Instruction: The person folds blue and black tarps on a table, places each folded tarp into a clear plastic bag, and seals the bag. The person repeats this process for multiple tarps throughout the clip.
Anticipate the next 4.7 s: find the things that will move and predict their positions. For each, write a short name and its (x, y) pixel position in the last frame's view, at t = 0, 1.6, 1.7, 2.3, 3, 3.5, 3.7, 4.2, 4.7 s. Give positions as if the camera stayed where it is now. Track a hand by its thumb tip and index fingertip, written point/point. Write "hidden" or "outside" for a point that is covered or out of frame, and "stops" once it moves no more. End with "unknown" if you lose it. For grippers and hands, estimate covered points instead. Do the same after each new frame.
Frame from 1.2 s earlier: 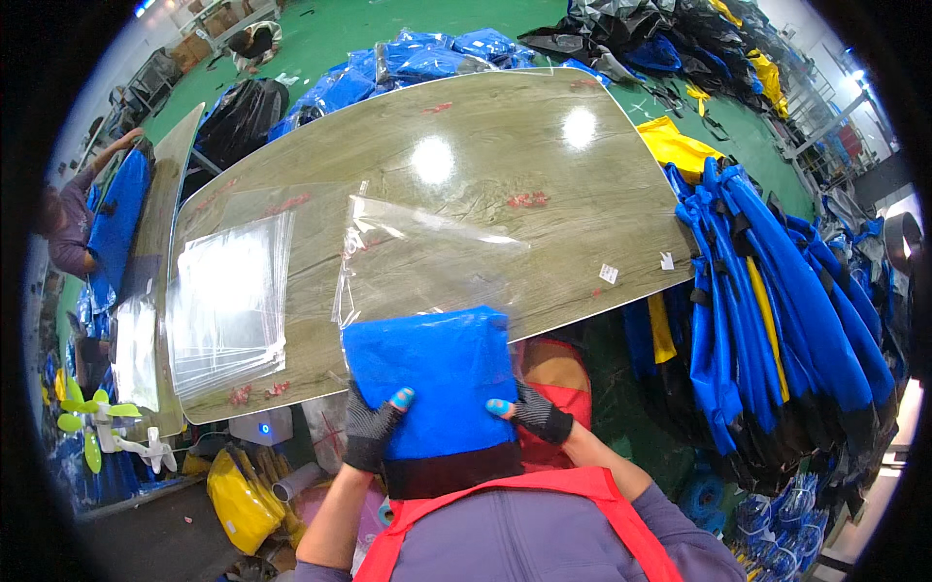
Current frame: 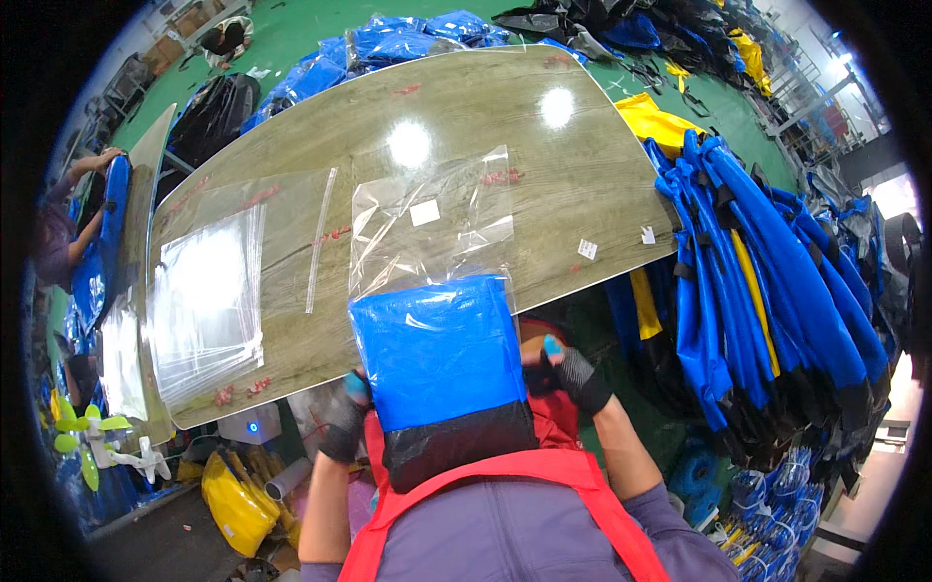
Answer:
clear plastic bag: (434, 269) (451, 324) (444, 327) (433, 340) (445, 336) (455, 344) (437, 352) (439, 358) (430, 346)
left hand: (383, 377)/(386, 353) (400, 387)/(390, 346) (393, 383)/(386, 345) (384, 378)/(392, 361) (402, 364)/(399, 338) (404, 364)/(400, 348) (374, 341)/(373, 322) (387, 371)/(384, 358) (366, 404)/(363, 376)
right hand: (528, 345)/(504, 364) (503, 380)/(490, 352) (503, 380)/(492, 349) (489, 375)/(490, 341) (516, 331)/(507, 323) (515, 326)/(505, 325) (492, 358)/(493, 355) (504, 371)/(497, 367) (518, 391)/(490, 351)

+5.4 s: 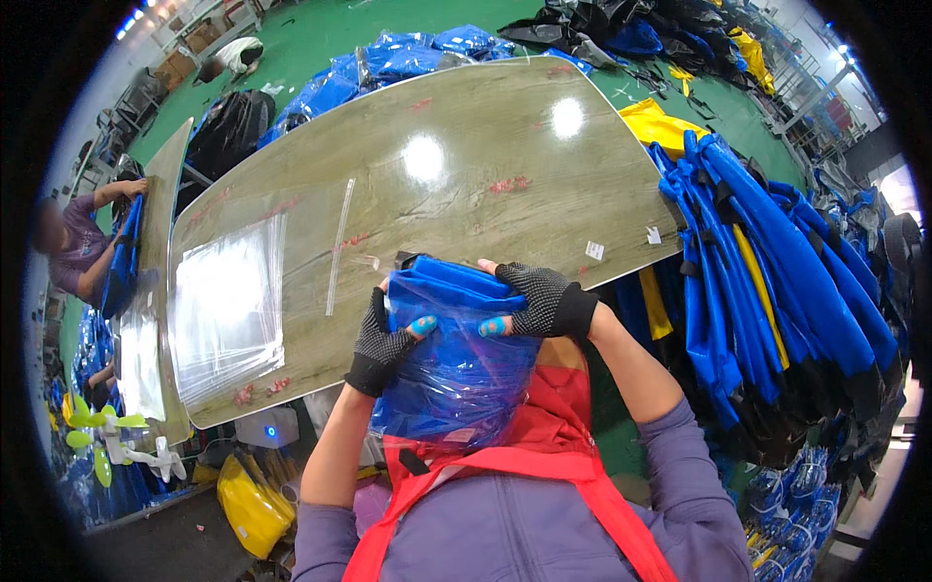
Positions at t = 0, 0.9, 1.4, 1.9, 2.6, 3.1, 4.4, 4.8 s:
blue and black tarp: (454, 352) (460, 357) (469, 361) (475, 375) (468, 382) (464, 375) (457, 310) (479, 318)
clear plastic bag: (453, 367) (458, 371) (462, 380) (469, 397) (460, 397) (464, 379) (454, 311) (481, 308)
left hand: (428, 322)/(403, 279) (434, 325)/(414, 277) (447, 370)/(434, 327) (443, 342)/(446, 316) (429, 329)/(419, 322) (428, 324)/(415, 275) (426, 194)/(417, 180) (385, 242)/(395, 228)
right hand: (489, 326)/(484, 265) (489, 316)/(486, 235) (478, 303)/(492, 253) (478, 284)/(481, 239) (465, 306)/(449, 268) (456, 294)/(447, 271) (435, 334)/(483, 229) (549, 248)/(538, 217)

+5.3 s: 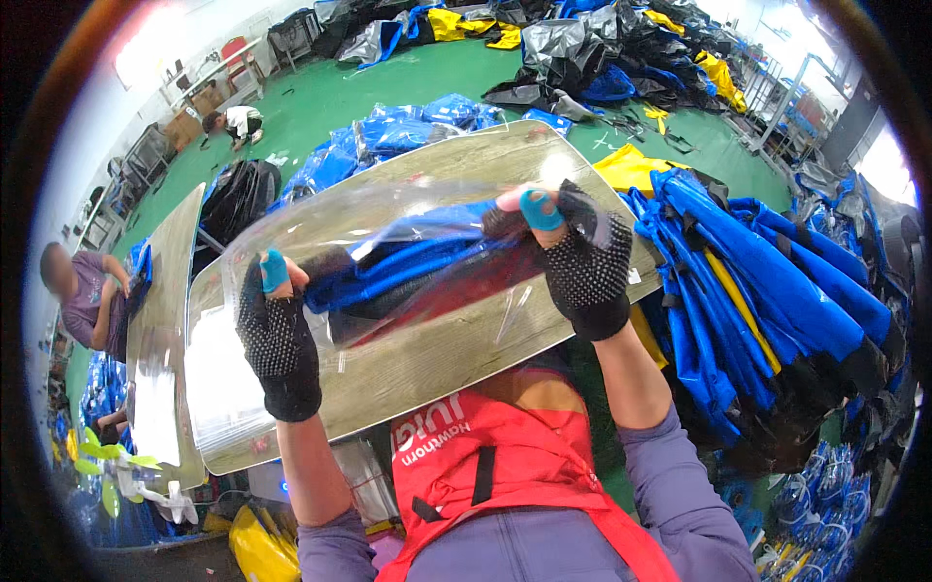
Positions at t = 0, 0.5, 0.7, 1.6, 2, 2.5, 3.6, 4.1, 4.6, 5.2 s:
blue and black tarp: (422, 269) (463, 404) (462, 408) (464, 405) (462, 402) (459, 402) (462, 79) hidden hidden hidden
clear plastic bag: (422, 250) (458, 380) (458, 384) (458, 381) (457, 382) (457, 396) (464, 76) hidden hidden hidden
blue and black tarp: hidden hidden hidden hidden hidden hidden (800, 176) (608, 285) (418, 307) (400, 311)
thin clear adhesive backing strip: hidden hidden hidden hidden (583, 142) (591, 202) (591, 202) hidden hidden hidden
left hand: (273, 269)/(291, 275) (371, 307)/(386, 308) (377, 292)/(390, 291) (393, 303)/(397, 296) (353, 299)/(369, 302) (365, 397)/(379, 385) (429, 220)/(459, 224) (403, 194)/(418, 202) (261, 324)/(253, 307) (226, 378)/(219, 385)
right hand: (525, 207)/(517, 187) (500, 265)/(502, 251) (409, 288)/(402, 283) (407, 302)/(405, 291) (556, 152)/(555, 146) (538, 369)/(512, 364) (819, 160)/(817, 146) (464, 458)/(462, 434) (600, 490)/(559, 440) (581, 214)/(587, 211)

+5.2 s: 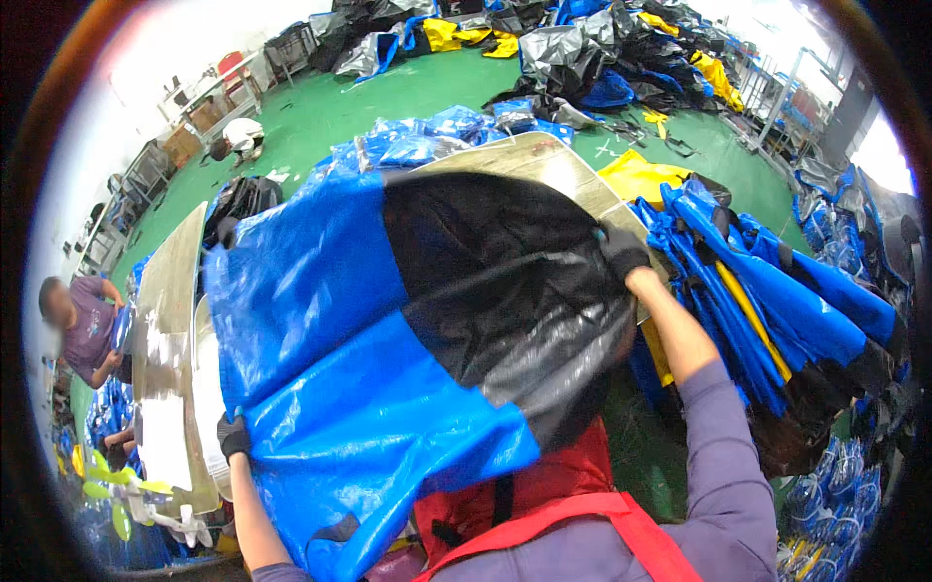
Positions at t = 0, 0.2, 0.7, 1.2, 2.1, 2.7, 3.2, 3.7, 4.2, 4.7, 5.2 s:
blue and black tarp: (415, 335) (437, 363) (432, 320) (451, 337) (430, 326) (467, 363) (474, 363) (496, 358) (467, 353) (452, 350) (473, 349)
left hand: (237, 404)/(230, 410) (263, 371)/(231, 353) (515, 376)/(506, 322) (581, 444)/(582, 396) (244, 319)/(240, 317) (482, 353)/(481, 326) (393, 356)/(373, 318) (519, 317)/(514, 278) (325, 443)/(346, 422) (292, 451)/(281, 438) (411, 369)/(399, 329)
right hand: (593, 229)/(599, 226) (628, 255)/(639, 240) (551, 162)/(564, 148) (536, 291)/(538, 244) (510, 273)/(515, 232) (543, 316)/(530, 306) (553, 269)/(552, 231) (623, 439)/(611, 414) (538, 294)/(549, 293) (556, 300)/(569, 298) (545, 320)/(549, 310)

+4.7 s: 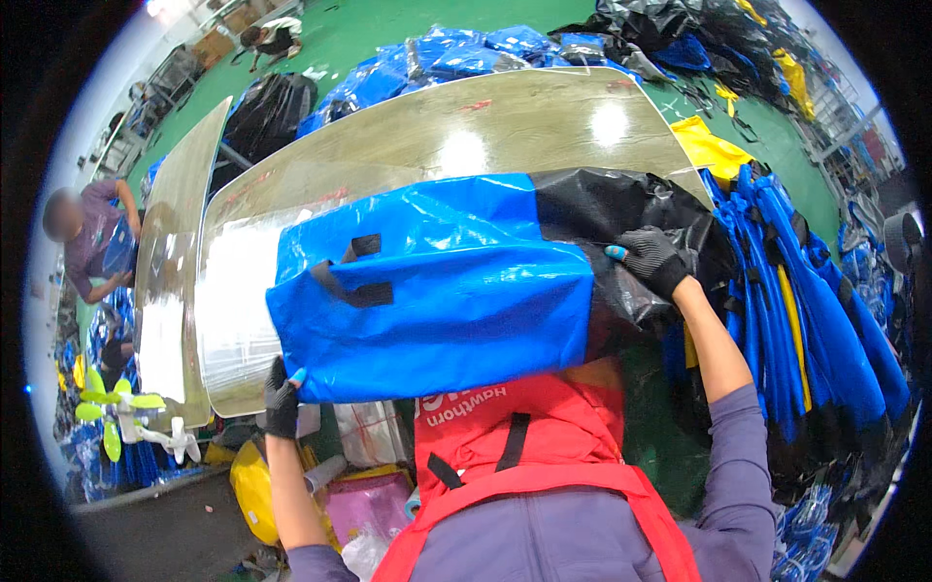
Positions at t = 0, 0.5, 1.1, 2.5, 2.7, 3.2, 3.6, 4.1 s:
blue and black tarp: (488, 279) (513, 284) (536, 284) (495, 296) (499, 292) (507, 289) (520, 280) (476, 303)
left hand: (293, 367)/(283, 350) (441, 295)/(435, 247) (568, 331)/(582, 287) (297, 325)/(282, 325) (327, 312)/(311, 284) (533, 319)/(523, 261) (601, 312)/(594, 248) (529, 397)/(539, 373)
right hand: (611, 249)/(622, 251) (595, 268)/(599, 258) (618, 368)/(611, 322) (573, 214)/(589, 223) (574, 225)/(590, 232) (633, 245)/(632, 220) (698, 287)/(724, 282) (514, 342)/(517, 267)

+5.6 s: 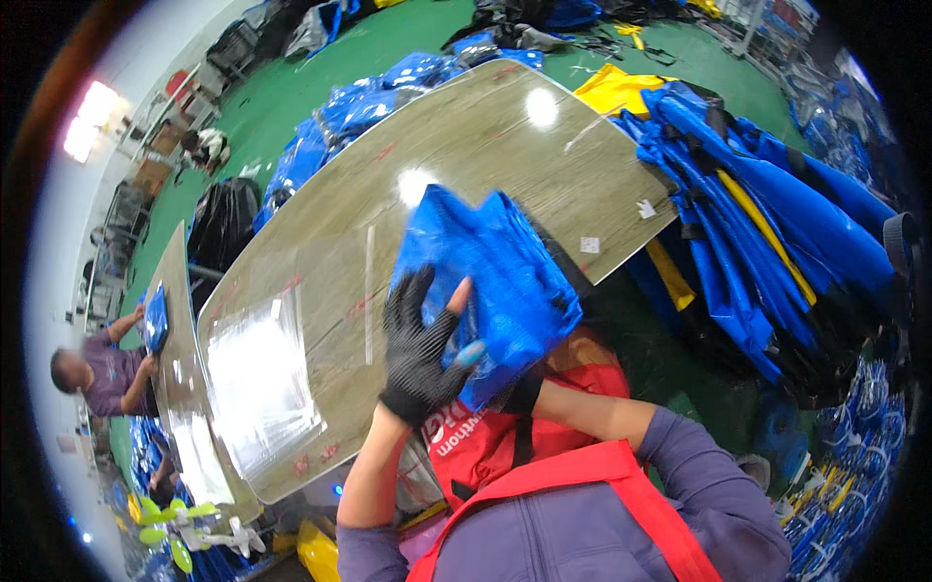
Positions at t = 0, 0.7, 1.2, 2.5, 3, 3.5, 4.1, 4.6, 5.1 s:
blue and black tarp: (488, 291) (494, 306) (531, 282) (512, 366) (479, 400) (484, 396) (502, 395) (514, 382) (501, 402)
clear plastic bag: (303, 313) (303, 313) (303, 313) (380, 323) (383, 283) (412, 272) (454, 294) (472, 277) (456, 312)
left hand: (478, 362)/(457, 297) (515, 257)/(523, 218) (479, 332)/(461, 310) (431, 329)/(427, 326) (428, 366)/(420, 346) (393, 359)/(386, 348) (447, 398)/(433, 380) (443, 394)/(440, 380) (459, 417)/(439, 384)
right hand: (462, 382)/(445, 359) (537, 335)/(536, 275) (583, 285)/(575, 267) (561, 356)/(548, 328) (486, 307)/(482, 307) (515, 301)/(521, 305) (531, 350)/(523, 324) (566, 369)/(560, 359) (547, 398)/(540, 367)

